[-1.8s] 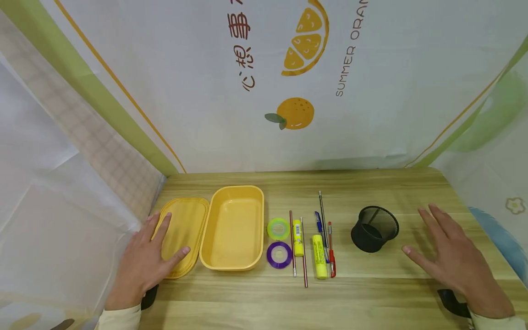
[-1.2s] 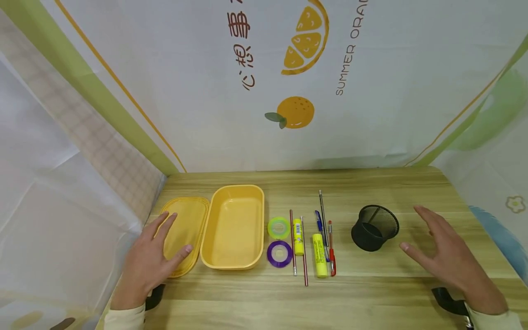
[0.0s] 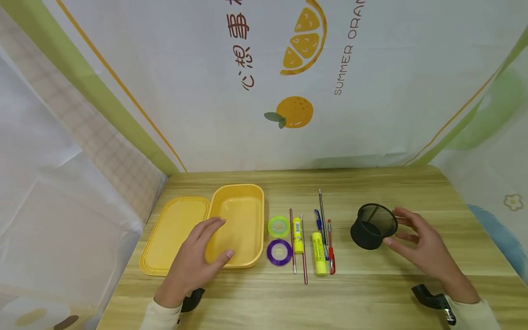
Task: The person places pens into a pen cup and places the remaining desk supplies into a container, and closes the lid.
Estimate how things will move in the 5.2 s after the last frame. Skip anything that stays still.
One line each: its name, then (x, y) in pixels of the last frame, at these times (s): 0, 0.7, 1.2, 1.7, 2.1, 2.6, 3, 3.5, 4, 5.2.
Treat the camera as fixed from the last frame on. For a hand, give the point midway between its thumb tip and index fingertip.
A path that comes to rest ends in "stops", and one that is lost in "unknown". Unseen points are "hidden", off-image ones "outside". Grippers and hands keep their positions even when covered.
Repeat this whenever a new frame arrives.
left hand: (225, 237) (251, 247) (265, 256) (280, 267) (290, 270) (291, 268) (294, 268) (297, 268) (293, 269) (288, 271)

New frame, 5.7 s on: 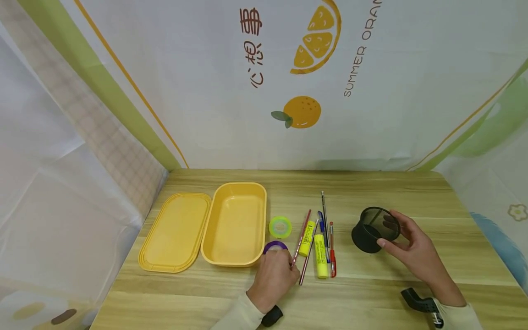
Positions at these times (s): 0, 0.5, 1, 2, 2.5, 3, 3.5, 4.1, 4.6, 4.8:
red striped pencil: (301, 238) (305, 233) (316, 227) (342, 221) (349, 225) (352, 222) (356, 221) (363, 224) stops
left hand: (287, 273) (291, 267) (297, 258) (312, 238) (318, 225) (323, 218) (331, 214) (342, 216) (348, 213) (350, 214)

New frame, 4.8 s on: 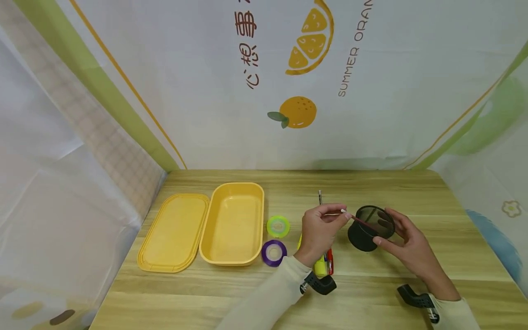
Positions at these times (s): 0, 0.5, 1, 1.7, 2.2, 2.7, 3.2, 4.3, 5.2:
red striped pencil: (304, 253) (304, 253) (304, 253) (304, 253) (304, 253) (304, 253) (309, 250) (312, 243) (324, 237)
left hand: (346, 212) (347, 214) (338, 212) (315, 224) (306, 249) (304, 262) (303, 266) (300, 263) (305, 254)

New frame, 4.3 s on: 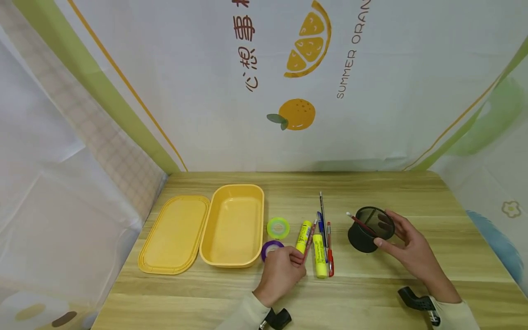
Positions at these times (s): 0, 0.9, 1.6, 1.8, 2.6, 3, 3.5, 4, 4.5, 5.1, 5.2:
red striped pencil: (309, 244) (321, 237) (326, 223) (329, 221) (336, 220) (343, 218) (350, 215) (358, 218) stops
left hand: (300, 265) (304, 255) (306, 234) (308, 229) (315, 217) (323, 211) (336, 206) (346, 207) (353, 210) (341, 208) (338, 207)

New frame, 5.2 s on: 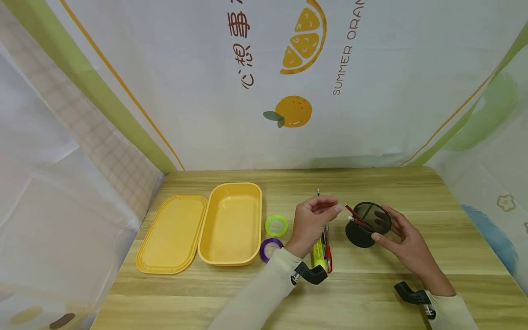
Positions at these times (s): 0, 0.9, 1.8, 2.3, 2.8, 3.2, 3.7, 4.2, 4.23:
red gel pen: (328, 247) (328, 247) (328, 247) (328, 247) (328, 244) (330, 247) (341, 248) stops
left hand: (336, 204) (330, 229) (332, 251) (331, 250) (335, 253) (336, 257) (336, 262) (336, 269) (336, 269)

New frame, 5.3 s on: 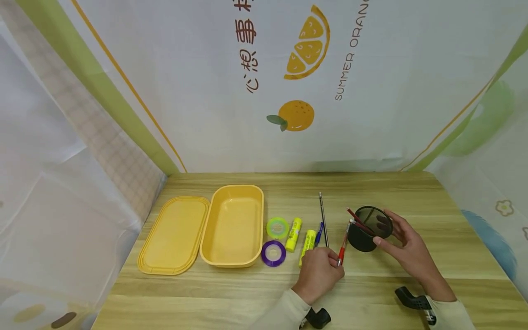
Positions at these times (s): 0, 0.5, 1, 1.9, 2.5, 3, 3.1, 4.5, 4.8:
red gel pen: (344, 246) (342, 241) (337, 238) (339, 236) (359, 229) (364, 227) stops
left hand: (337, 266) (334, 260) (325, 257) (319, 253) (338, 231) (344, 223) (346, 220) (353, 217) (352, 217)

